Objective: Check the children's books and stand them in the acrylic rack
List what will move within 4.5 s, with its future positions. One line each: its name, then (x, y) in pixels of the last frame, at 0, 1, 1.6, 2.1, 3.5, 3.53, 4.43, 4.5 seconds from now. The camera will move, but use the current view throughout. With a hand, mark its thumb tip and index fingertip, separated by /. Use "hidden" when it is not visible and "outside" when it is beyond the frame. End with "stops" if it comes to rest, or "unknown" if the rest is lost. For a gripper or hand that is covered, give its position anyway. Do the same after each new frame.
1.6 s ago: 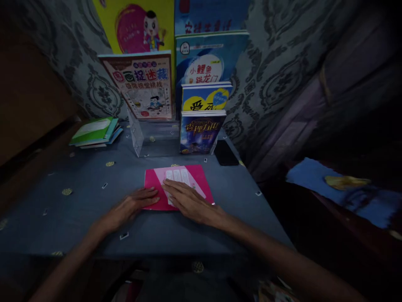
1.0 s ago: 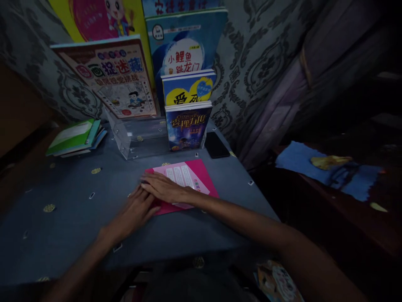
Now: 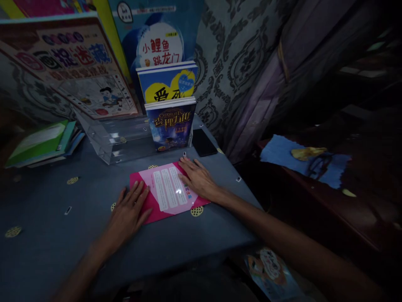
left hand: (149, 208)/(150, 188) (143, 186)/(143, 176) (142, 187)/(143, 176) (142, 187)/(143, 176) (148, 248)/(146, 227) (148, 248)/(146, 227) (146, 244)/(147, 226) (145, 242)/(147, 225)
right hand: (177, 175)/(175, 163) (181, 174)/(177, 164) (188, 179)/(182, 169) (207, 209)/(195, 200) (183, 236)/(167, 220) (177, 241)/(159, 225) (128, 201)/(123, 190) (130, 195)/(125, 185)

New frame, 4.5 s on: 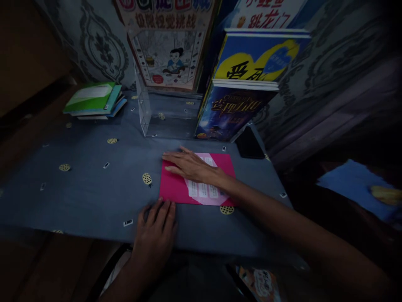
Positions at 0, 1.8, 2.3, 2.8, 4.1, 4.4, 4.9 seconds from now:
pink picture book with tiger cover: (197, 178) (211, 178) (185, 180) (184, 171) (189, 174) stops
left hand: (172, 218)/(176, 203) (198, 143)/(182, 157) (192, 171)/(190, 165) (203, 192)/(205, 183) (217, 190)/(213, 185) stops
right hand: (164, 170)/(159, 159) (265, 187)/(246, 185) (221, 178)/(225, 189) (229, 164)/(220, 164) (233, 185)/(228, 188) (233, 186)/(227, 188) (234, 190)/(226, 188)

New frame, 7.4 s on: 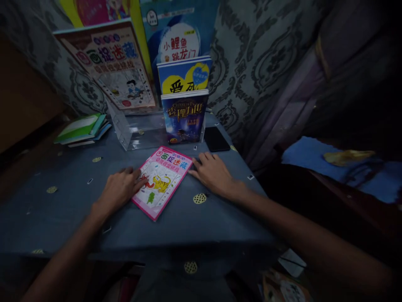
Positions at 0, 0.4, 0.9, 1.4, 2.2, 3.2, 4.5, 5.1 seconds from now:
pink picture book with tiger cover: (161, 180) (162, 175) (163, 174) (167, 174) (168, 176) (161, 177) (162, 179) (162, 181)
left hand: (146, 178)/(139, 177) (158, 191)/(150, 188) (168, 210)/(174, 198) (168, 210)/(175, 199) (167, 208)/(176, 201) (165, 206)/(170, 195) (185, 164)/(185, 156) (171, 158)/(181, 155)
right hand: (188, 171)/(193, 162) (182, 157)/(183, 149) (183, 162)/(181, 158) (187, 211)/(180, 215) (185, 213)/(178, 214) (181, 223)/(181, 217) (187, 220)/(181, 217) (182, 156)/(176, 154)

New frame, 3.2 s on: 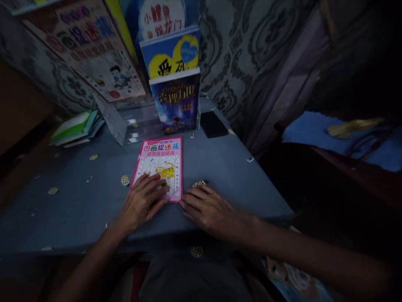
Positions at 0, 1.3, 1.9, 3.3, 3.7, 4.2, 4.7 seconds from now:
left hand: (164, 197)/(168, 186) (182, 153)/(181, 145) (168, 149)/(177, 144) (172, 209)/(190, 201) (173, 208)/(188, 203) (143, 168)/(143, 155) (142, 162)/(142, 156)
right hand: (182, 211)/(181, 206) (187, 207)/(180, 205) (178, 146)/(173, 144) (173, 148)/(175, 142) (172, 173)/(171, 157) (176, 205)/(170, 176) (176, 207)/(171, 175)

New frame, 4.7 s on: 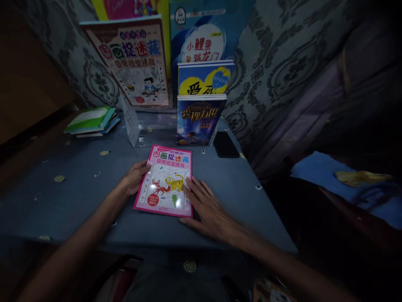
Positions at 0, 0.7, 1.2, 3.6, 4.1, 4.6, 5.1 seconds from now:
pink picture book with tiger cover: (166, 180) (170, 174) (167, 157) (132, 52) (134, 60) (137, 63) (137, 63)
left hand: (153, 168)/(154, 162) (152, 164)/(151, 155) (142, 153)/(146, 146) unknown
right hand: (180, 220)/(179, 187) (186, 184)/(187, 165) (190, 169)/(183, 160) (156, 52)/(155, 23) (156, 61)/(151, 32) (157, 63)/(153, 46) (157, 71)/(153, 54)

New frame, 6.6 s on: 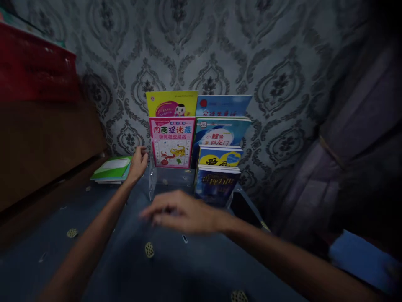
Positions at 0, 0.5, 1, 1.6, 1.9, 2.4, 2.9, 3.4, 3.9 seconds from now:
green book with white text panel: (112, 169) (112, 166) (110, 172) (106, 206) (111, 226) (169, 270) (181, 285) (190, 296) (196, 297)
left hand: (146, 155)/(147, 150) (127, 178)/(117, 171) (112, 185)/(116, 179) (102, 233)/(112, 220) (98, 264)/(116, 244) outside outside outside/(165, 278) (158, 292)/(181, 268)

